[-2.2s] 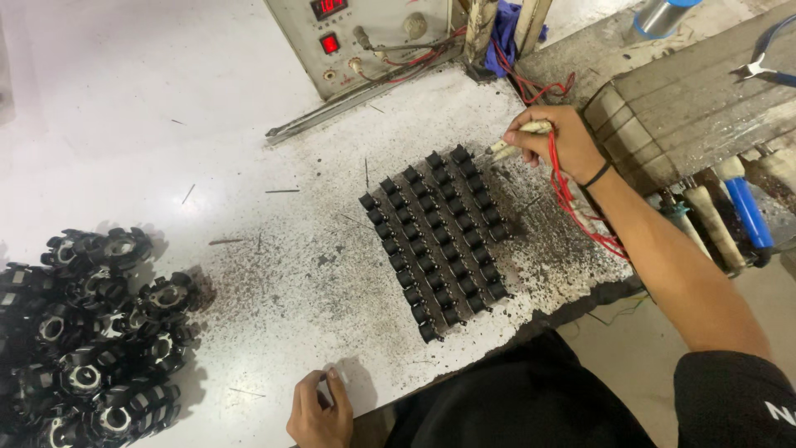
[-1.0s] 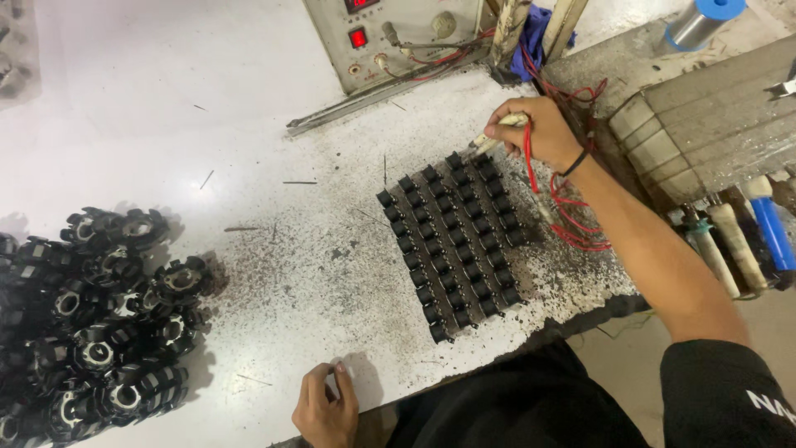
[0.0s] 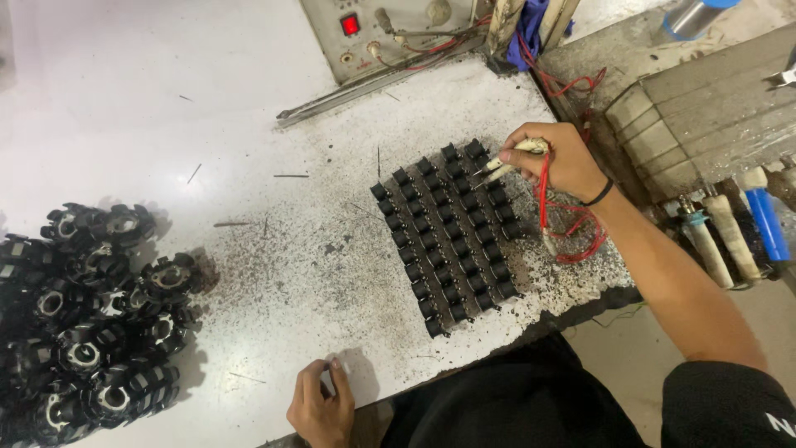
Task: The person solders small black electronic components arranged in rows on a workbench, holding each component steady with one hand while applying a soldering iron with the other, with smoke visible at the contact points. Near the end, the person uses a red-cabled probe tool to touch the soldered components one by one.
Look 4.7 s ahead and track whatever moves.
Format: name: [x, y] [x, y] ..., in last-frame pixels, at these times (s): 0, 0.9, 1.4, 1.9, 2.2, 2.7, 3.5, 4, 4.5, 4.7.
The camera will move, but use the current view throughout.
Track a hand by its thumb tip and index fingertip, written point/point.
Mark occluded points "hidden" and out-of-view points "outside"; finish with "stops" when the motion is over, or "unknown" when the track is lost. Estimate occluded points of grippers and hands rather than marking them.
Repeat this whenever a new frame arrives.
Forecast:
white two-pronged test probe with red cable: [510, 158] [509, 177] [519, 194] [524, 209] [547, 230] [554, 246] [553, 272] [531, 282] [516, 256] [517, 255]
right hand: [500, 158]/[502, 155] [498, 178]/[500, 173] [512, 198]/[514, 194] [515, 211]/[516, 208] [540, 235]/[539, 227] [547, 251]/[548, 242] [544, 276]/[546, 266] [518, 287]/[521, 276] [506, 259]/[509, 249] [511, 261]/[513, 249]

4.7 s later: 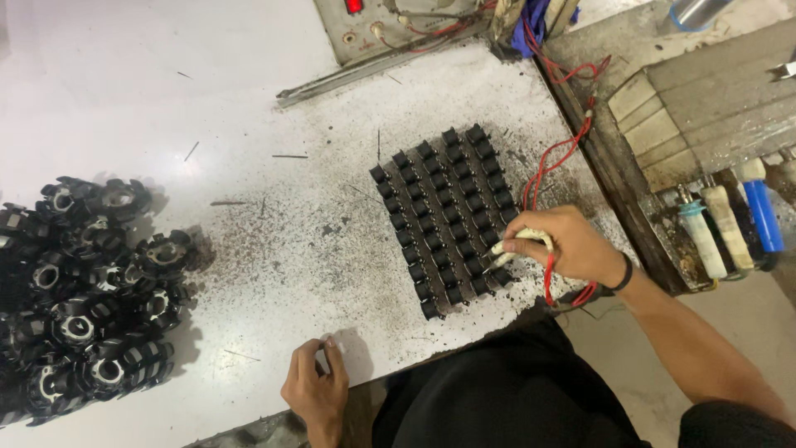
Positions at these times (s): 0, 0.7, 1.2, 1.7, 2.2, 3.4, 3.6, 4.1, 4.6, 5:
white two-pronged test probe with red cable: [515, 243] [500, 207] [491, 192] [486, 172] [479, 156] [462, 121] [462, 122] [447, 132] [450, 150] [455, 165]
right hand: [509, 248]/[511, 237] [495, 211]/[497, 203] [484, 195]/[486, 188] [481, 176]/[483, 168] [470, 159]/[474, 150] [439, 123]/[442, 116] [445, 125]/[449, 116] [433, 131]/[436, 124] [439, 152]/[442, 144] [447, 168]/[450, 160]

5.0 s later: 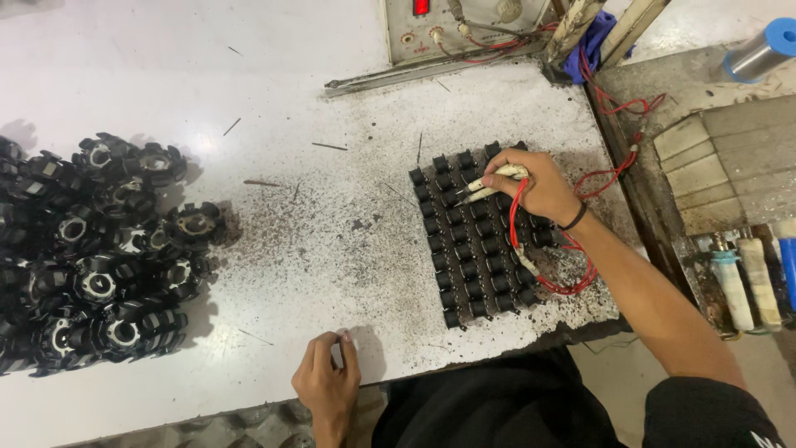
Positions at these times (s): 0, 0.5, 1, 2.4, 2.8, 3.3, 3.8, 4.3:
white two-pronged test probe with red cable: [490, 180] [494, 199] [504, 202] [507, 234] [514, 247] [523, 266] [514, 277] [519, 299]
right hand: [483, 182]/[486, 174] [487, 200]/[490, 192] [496, 204]/[499, 197] [501, 237]/[505, 229] [508, 251]/[511, 241] [517, 271]/[521, 260] [506, 279]/[510, 270] [512, 306]/[516, 294]

